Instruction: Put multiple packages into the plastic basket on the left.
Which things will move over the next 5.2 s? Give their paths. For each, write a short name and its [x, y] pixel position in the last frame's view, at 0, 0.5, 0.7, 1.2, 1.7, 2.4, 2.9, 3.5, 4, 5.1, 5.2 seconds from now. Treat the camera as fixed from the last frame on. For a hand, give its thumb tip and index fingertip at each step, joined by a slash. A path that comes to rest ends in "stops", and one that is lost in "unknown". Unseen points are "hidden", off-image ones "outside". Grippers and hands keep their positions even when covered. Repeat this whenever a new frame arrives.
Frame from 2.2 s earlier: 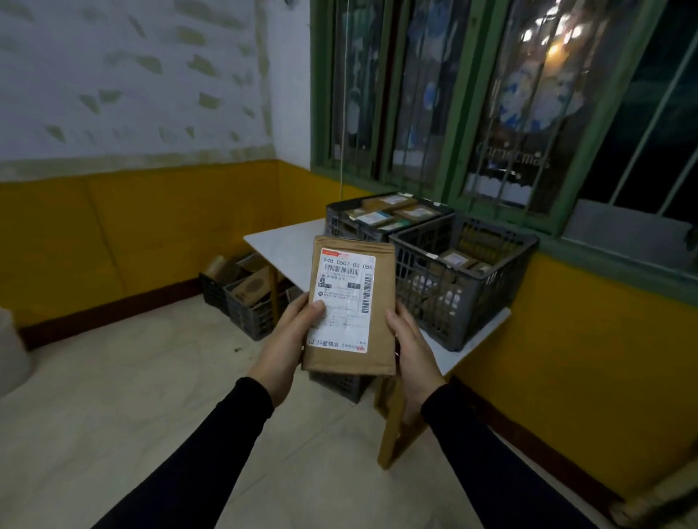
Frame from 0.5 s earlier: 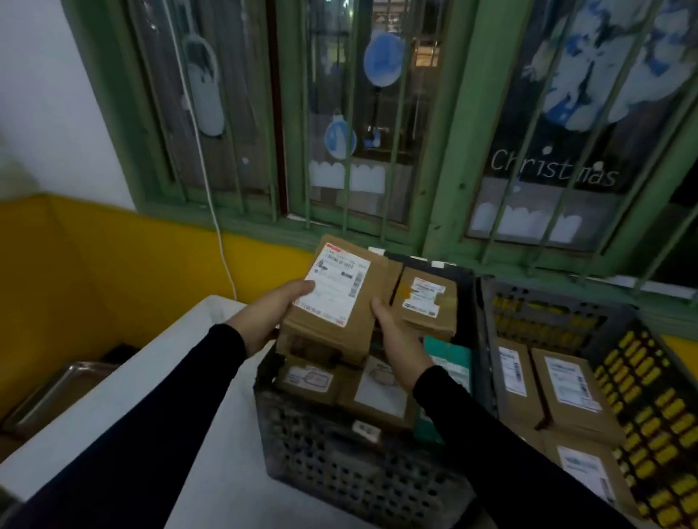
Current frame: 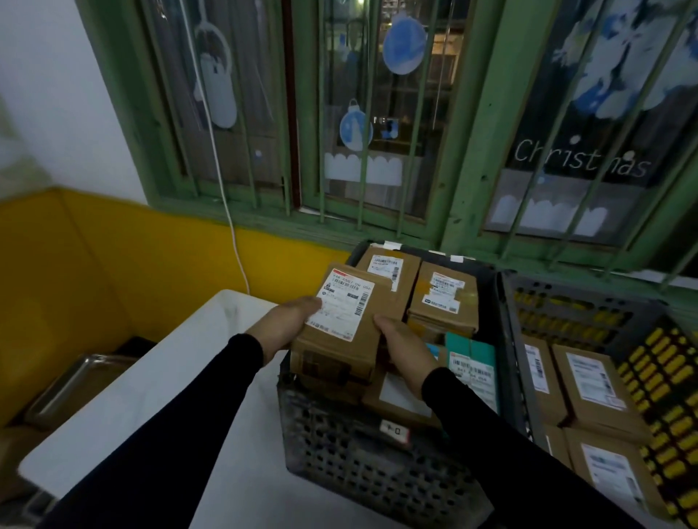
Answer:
brown parcel with red-topped white label: [339, 322] [341, 328] [340, 328] [344, 325] [348, 328] [347, 336] [345, 332] [356, 354] [356, 354] [362, 345] [362, 345]
left hand: [321, 297]/[331, 305] [319, 298]/[326, 312] [319, 297]/[324, 315] [323, 294]/[319, 309] [328, 291]/[315, 305] [327, 300]/[315, 316] [341, 291]/[328, 267] [402, 320]/[373, 294] [392, 307]/[372, 286] [369, 274]/[358, 259] [406, 266]/[398, 252]
right hand: [371, 308]/[364, 317] [372, 316]/[364, 326] [370, 317]/[362, 324] [369, 316]/[363, 335] [374, 321]/[366, 343] [374, 324]/[370, 338] [391, 337]/[389, 323] [389, 341]/[392, 320] [395, 336]/[393, 321] [448, 306]/[443, 288] [497, 299]/[487, 281]

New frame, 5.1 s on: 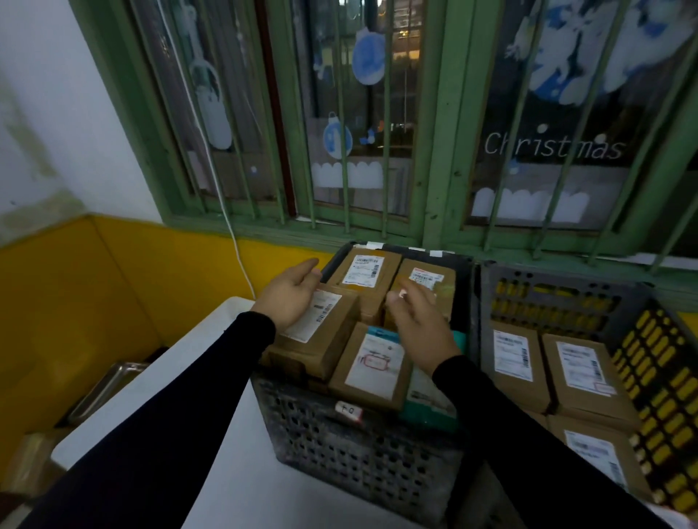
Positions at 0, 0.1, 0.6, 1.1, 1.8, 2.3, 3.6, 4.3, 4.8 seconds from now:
left hand: [322, 267]/[319, 255] [349, 257]/[349, 246] [646, 303]/[664, 299] unknown
right hand: [391, 291]/[396, 277] [432, 282]/[433, 267] outside unknown

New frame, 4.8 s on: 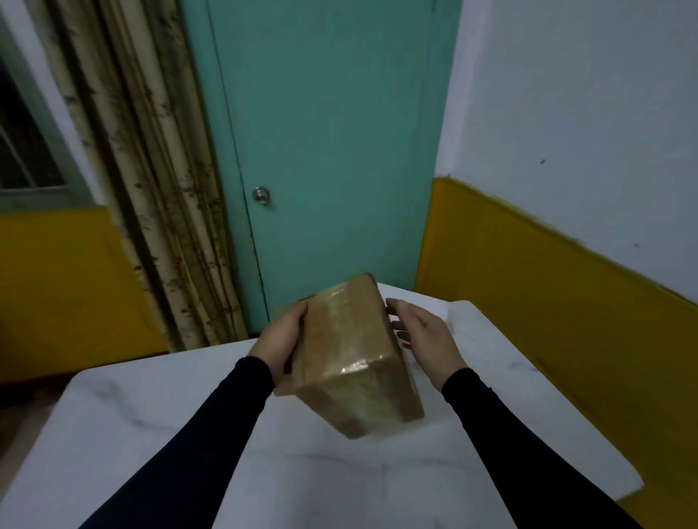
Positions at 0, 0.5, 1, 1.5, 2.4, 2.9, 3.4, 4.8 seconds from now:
cardboard box with yellowish tape: [349, 358] [318, 307] [312, 271] [254, 333] [251, 506] [259, 485] [251, 488] outside
left hand: [307, 300]/[325, 312] [273, 267]/[279, 272] [273, 295]/[253, 278] [213, 302]/[213, 279] [215, 469]/[215, 460] [191, 477]/[169, 481] [190, 483]/[175, 520] outside
right hand: [399, 301]/[380, 302] [378, 277]/[364, 268] [334, 271]/[333, 258] [266, 302]/[290, 272] [262, 450]/[280, 442] [276, 445]/[308, 439] [250, 488]/[272, 431] outside

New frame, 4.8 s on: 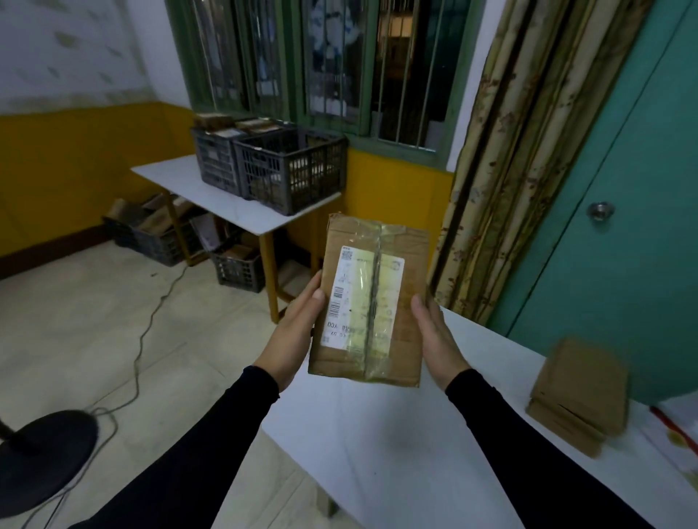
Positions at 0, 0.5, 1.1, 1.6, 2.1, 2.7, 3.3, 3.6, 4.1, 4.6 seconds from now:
cardboard box with yellowish tape: [370, 301] [275, 260] [165, 209] [150, 164] [183, 123] [231, 96] [261, 104] [270, 117] [273, 119] [265, 111]
left hand: [327, 283]/[327, 264] [218, 242]/[237, 234] [114, 190]/[129, 186] [110, 145]/[120, 145] [156, 106]/[165, 109] [213, 81]/[221, 87] [250, 90]/[255, 95] [261, 101]/[265, 106] [262, 102]/[267, 107] [256, 94]/[258, 100]
right hand: [417, 293]/[411, 275] [302, 243]/[297, 250] [179, 191]/[183, 202] [164, 149]/[170, 155] [195, 111]/[199, 116] [234, 85]/[244, 93] [265, 94]/[270, 99] [274, 106]/[274, 110] [275, 106]/[281, 114] [277, 103]/[285, 113]

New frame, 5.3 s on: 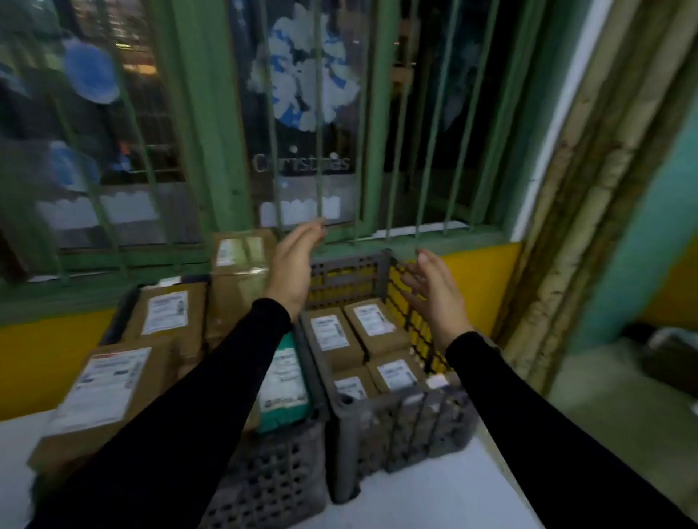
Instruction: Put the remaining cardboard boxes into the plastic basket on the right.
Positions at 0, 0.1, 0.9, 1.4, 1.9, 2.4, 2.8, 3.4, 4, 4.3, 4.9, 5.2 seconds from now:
left hand: [315, 225]/[328, 219] [379, 233]/[390, 226] outside outside outside outside outside outside outside outside outside outside
right hand: [418, 257]/[418, 249] [486, 270]/[482, 259] unknown

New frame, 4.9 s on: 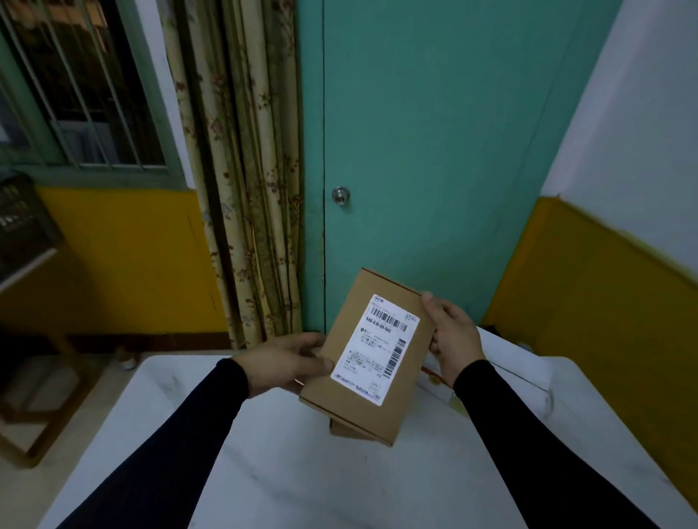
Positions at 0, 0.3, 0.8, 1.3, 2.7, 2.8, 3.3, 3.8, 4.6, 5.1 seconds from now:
flat cardboard mailer box with white label: [370, 354] [342, 327] [331, 340] [354, 279] outside outside outside outside outside outside
left hand: [337, 362]/[340, 345] [313, 274]/[303, 268] [323, 264]/[315, 257] [296, 276]/[292, 271] unknown
right hand: [425, 293]/[420, 303] [397, 343]/[394, 340] [379, 379]/[368, 362] [378, 306]/[376, 295] outside outside outside outside outside outside

